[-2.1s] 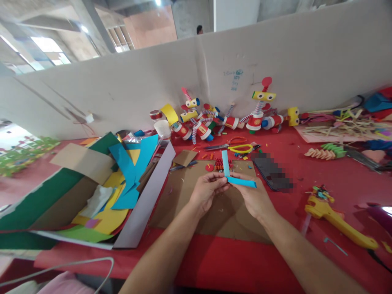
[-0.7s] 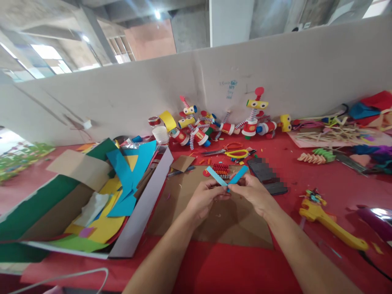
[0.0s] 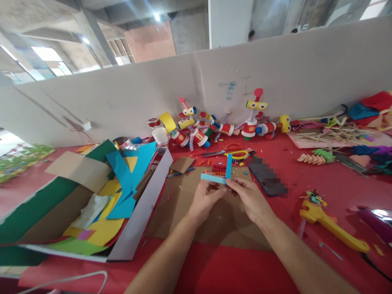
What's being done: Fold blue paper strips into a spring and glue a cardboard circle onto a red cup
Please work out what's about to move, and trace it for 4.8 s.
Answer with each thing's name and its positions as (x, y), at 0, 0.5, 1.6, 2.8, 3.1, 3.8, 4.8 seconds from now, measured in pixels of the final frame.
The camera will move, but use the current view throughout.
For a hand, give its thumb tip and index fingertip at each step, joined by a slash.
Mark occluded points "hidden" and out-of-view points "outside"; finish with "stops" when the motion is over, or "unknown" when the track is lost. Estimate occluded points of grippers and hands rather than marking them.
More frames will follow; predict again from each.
left hand: (228, 188)/(226, 182) (230, 192)/(231, 186) (224, 183)/(229, 187) (226, 185)/(228, 183) (225, 182)/(229, 182) (222, 180)/(223, 181) (226, 185)/(229, 183)

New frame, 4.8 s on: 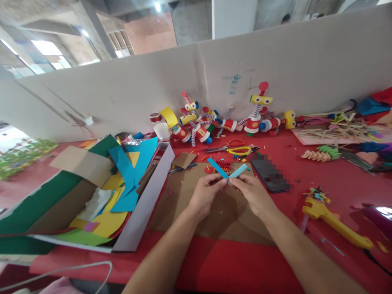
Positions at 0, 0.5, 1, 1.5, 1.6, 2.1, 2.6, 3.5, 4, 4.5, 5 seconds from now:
right hand: (229, 178)/(231, 185) (228, 180)/(229, 186) (228, 179)/(227, 182) (227, 181)/(225, 186) (228, 181)/(226, 185) (229, 178)/(227, 183) (228, 179)/(226, 178) (228, 178)/(230, 181) (224, 182)/(224, 177) stops

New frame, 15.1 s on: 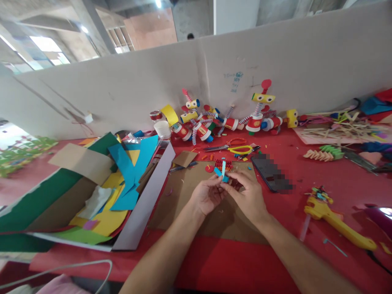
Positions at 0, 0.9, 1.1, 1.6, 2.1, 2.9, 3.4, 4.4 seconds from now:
right hand: (225, 183)/(224, 175) (227, 180)/(222, 174) (226, 179)/(222, 174) (229, 177)/(225, 178) (230, 176)/(227, 177) (227, 178)/(226, 177) stops

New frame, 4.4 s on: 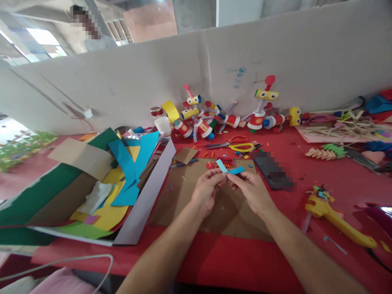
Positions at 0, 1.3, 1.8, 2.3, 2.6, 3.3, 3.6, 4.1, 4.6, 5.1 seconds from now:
right hand: (228, 174)/(228, 179) (231, 173)/(229, 179) (229, 178)/(226, 174) (230, 178)/(225, 173) (228, 179)/(226, 173) (229, 180)/(228, 175) (229, 179)/(227, 172) (229, 179)/(228, 174) (230, 176)/(228, 174) (235, 172)/(234, 171)

